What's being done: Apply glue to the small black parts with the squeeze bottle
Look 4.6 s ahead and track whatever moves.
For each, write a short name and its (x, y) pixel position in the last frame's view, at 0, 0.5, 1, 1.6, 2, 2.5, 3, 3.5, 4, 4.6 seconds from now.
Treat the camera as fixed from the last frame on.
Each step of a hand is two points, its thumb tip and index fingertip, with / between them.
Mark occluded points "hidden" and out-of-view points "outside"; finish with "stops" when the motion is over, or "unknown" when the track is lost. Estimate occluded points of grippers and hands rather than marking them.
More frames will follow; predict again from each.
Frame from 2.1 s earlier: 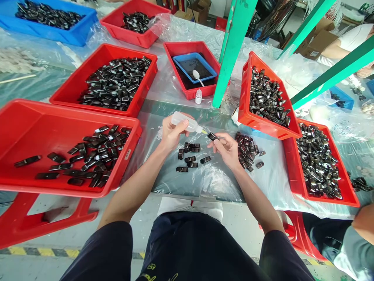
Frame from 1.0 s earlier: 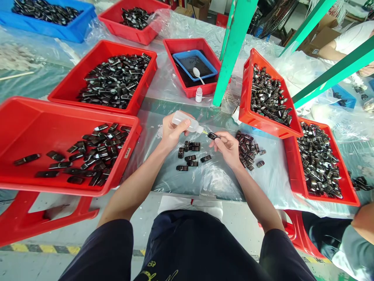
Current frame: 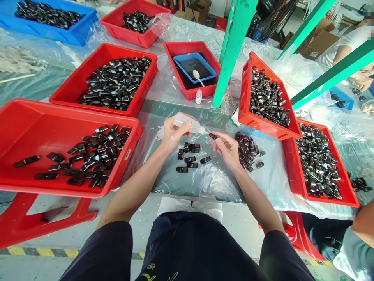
translucent glue squeeze bottle: (188, 123) (188, 123) (188, 123) (188, 123) (189, 123) (184, 119) (188, 114) (187, 114) (189, 115) (188, 117)
small black part: (213, 137) (214, 138) (215, 138) (215, 137) (215, 138) (216, 137) (213, 141) (201, 151) (196, 144) (196, 144)
left hand: (192, 123)/(194, 125) (192, 121)/(193, 126) (192, 121)/(192, 126) (193, 121)/(194, 126) (194, 121)/(194, 126) (187, 114)/(190, 120) (190, 115)/(190, 112) (190, 114)/(190, 114) (191, 115)/(191, 115) (187, 114)/(190, 118)
right hand: (216, 138)/(210, 133) (213, 141)/(212, 135) (213, 141)/(212, 135) (213, 141)/(213, 134) (213, 141)/(213, 134) (214, 140)/(212, 134) (212, 143)/(207, 140) (201, 154)/(198, 152) (197, 152)/(194, 151) (237, 143)/(232, 142)

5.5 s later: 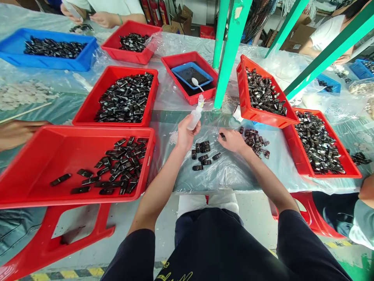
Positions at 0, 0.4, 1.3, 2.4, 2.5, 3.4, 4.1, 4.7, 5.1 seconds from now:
translucent glue squeeze bottle: (195, 118) (195, 118) (200, 123) stops
left hand: (193, 112)/(196, 119) (194, 113)/(195, 120) (204, 119)/(202, 123) (206, 118)/(204, 126) (206, 118)/(204, 126) (206, 119)/(202, 126) (206, 118)/(203, 124) (205, 118)/(203, 127) (206, 119)/(203, 127)

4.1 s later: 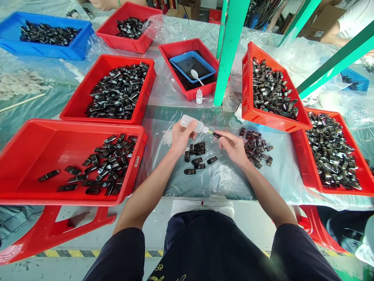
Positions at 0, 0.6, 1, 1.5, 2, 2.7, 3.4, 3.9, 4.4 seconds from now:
translucent glue squeeze bottle: (193, 123) (193, 125) (194, 124) (193, 123) (186, 120) (183, 119) (185, 119) (186, 120) (187, 121)
small black part: (217, 136) (218, 137) (218, 137) (220, 135) (195, 158) hidden hidden hidden hidden
small black part: hidden hidden hidden hidden hidden (245, 133) (234, 133) (231, 137) (220, 135)
left hand: (197, 120)/(198, 126) (197, 120)/(197, 128) (198, 121)/(196, 129) (195, 118)/(196, 126) (182, 107)/(186, 121) (173, 104)/(184, 120) (180, 106)/(185, 122) (179, 105)/(186, 122) (188, 111)/(188, 124)
right hand: (220, 137)/(212, 132) (217, 140)/(214, 133) (217, 140)/(214, 134) (218, 138)/(216, 132) (195, 165)/(190, 161) (246, 135)/(238, 131) (230, 133)/(227, 133) (223, 134)/(227, 139) (219, 138)/(215, 133)

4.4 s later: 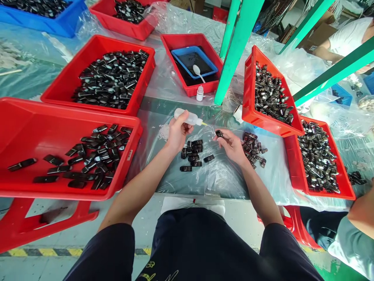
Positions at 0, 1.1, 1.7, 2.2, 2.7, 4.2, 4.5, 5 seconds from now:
translucent glue squeeze bottle: (188, 117) (196, 123) stops
left hand: (190, 107)/(189, 120) (202, 120)/(199, 125) (202, 120)/(199, 127) (202, 120)/(199, 127) (199, 117)/(197, 125) stops
right hand: (218, 137)/(214, 132) (217, 141)/(213, 142) (218, 141)/(213, 142) (217, 141)/(212, 141) (219, 139)/(212, 133) stops

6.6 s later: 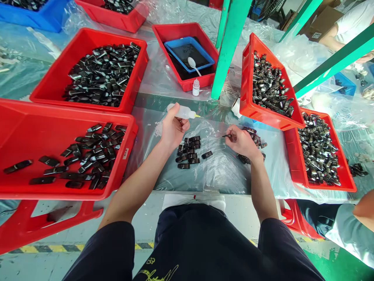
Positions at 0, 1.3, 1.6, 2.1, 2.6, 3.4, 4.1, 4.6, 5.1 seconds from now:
translucent glue squeeze bottle: (181, 112) (183, 113) (184, 113) (188, 116) (190, 117) stops
small black part: (227, 136) (224, 136) (222, 140) (218, 130) (217, 131) (215, 133) (215, 134) (215, 132) (216, 131)
left hand: (174, 95)/(182, 114) (177, 95)/(183, 114) (178, 96)/(184, 114) (190, 106)/(189, 119) (194, 110)/(193, 121) (197, 115)/(195, 122) (197, 115)/(195, 122) (197, 113)/(194, 123) (196, 112)/(193, 122)
right hand: (226, 140)/(227, 137) (218, 135)/(218, 137) (215, 138)/(218, 142) (219, 132)/(215, 128) (217, 134)/(214, 132) (214, 136)/(212, 134) (214, 136)/(212, 134) (219, 132)/(211, 132) (215, 135)/(212, 128)

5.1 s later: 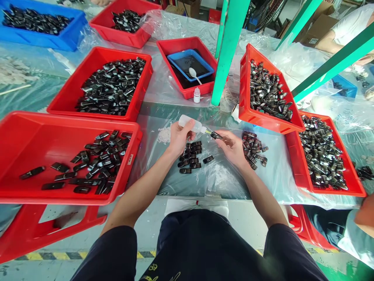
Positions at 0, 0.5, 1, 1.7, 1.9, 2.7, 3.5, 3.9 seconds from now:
translucent glue squeeze bottle: (192, 124) (192, 124) (192, 124) (189, 123) (185, 119) stops
small black part: (216, 136) (217, 136) (217, 136) (218, 135) (205, 148) hidden hidden hidden
left hand: (197, 119)/(194, 128) (196, 120)/(194, 129) (197, 120)/(195, 128) (191, 116)/(191, 126) (187, 112)/(187, 124) (182, 108)/(185, 122) (179, 105)/(185, 122) (182, 106)/(185, 122)
right hand: (215, 140)/(213, 134) (215, 140)/(213, 134) (215, 140)/(214, 134) (216, 138)/(216, 135) (203, 149)/(201, 147) (228, 140)/(226, 139) (230, 134)/(238, 136) (229, 128)/(225, 137)

